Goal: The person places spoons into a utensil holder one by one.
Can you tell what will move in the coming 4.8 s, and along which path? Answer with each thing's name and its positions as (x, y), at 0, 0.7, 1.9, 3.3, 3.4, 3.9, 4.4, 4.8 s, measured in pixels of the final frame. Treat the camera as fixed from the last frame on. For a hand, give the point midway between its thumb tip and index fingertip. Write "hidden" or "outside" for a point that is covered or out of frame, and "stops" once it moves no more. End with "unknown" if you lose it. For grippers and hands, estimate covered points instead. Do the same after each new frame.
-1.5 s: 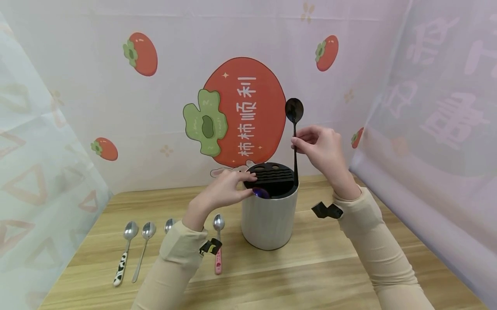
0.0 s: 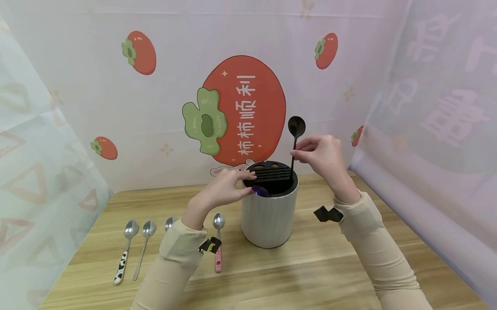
black spoon: (294, 153) (292, 159) (293, 164) hidden hidden hidden hidden hidden
right hand: (294, 152) (294, 157) (293, 168) (319, 177) (320, 178) (327, 185) (336, 192) (340, 197)

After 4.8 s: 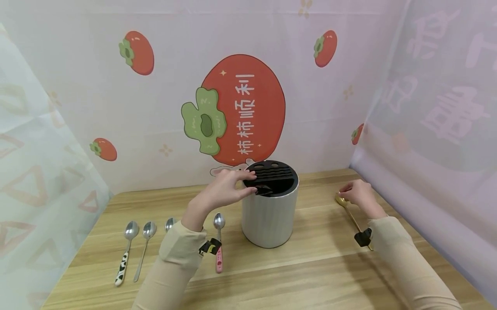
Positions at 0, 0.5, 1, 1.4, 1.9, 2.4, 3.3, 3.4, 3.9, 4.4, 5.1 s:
right hand: (341, 195) (349, 203) (354, 208) (356, 214) (352, 215) (352, 217) (353, 217) (352, 217) (352, 216) (351, 214) (345, 208)

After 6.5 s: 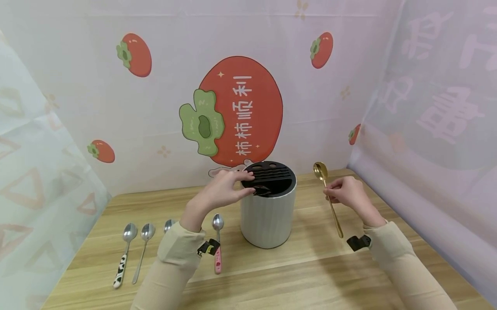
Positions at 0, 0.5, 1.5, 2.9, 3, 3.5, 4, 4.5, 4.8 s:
gold spoon: (329, 196) (327, 190) (317, 173) (303, 151) (303, 149) (296, 142) (291, 140) (289, 146) (289, 153)
right hand: (327, 192) (325, 186) (316, 170) (303, 150) (302, 148) (295, 141) (290, 138) (288, 143) (289, 147)

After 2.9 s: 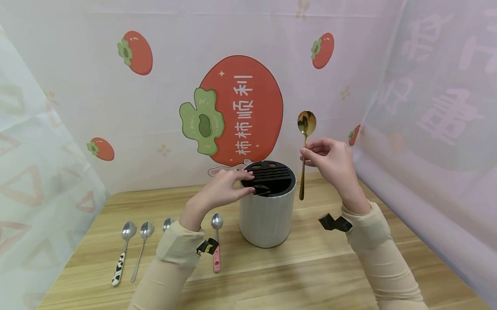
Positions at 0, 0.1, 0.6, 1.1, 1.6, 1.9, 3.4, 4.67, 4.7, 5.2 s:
gold spoon: (304, 152) (304, 150) (297, 142) (291, 140) (289, 146) (289, 153) (285, 161) hidden hidden hidden
right hand: (303, 150) (302, 148) (296, 142) (291, 138) (288, 143) (289, 147) (286, 163) (296, 165) (297, 165) (311, 167)

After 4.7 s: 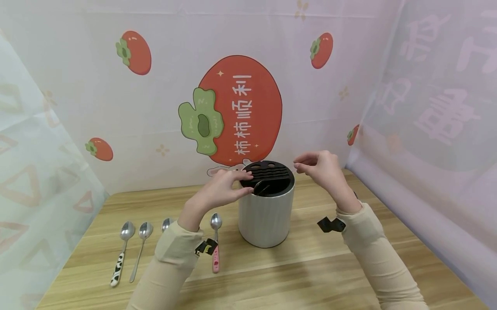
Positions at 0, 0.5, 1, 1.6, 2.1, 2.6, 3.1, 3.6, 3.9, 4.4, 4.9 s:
right hand: (296, 165) (310, 167) (318, 173) (328, 178) (340, 184) (347, 191) (354, 197) (360, 204) (363, 208) stops

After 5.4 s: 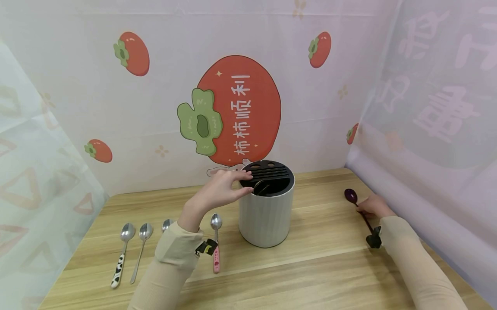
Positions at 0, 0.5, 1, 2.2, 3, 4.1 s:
dark purple spoon: (363, 214) (361, 214) (359, 210) (351, 201) (343, 192) (332, 183)
right hand: (362, 211) (360, 209) (360, 209) (350, 197) (343, 186) (331, 178)

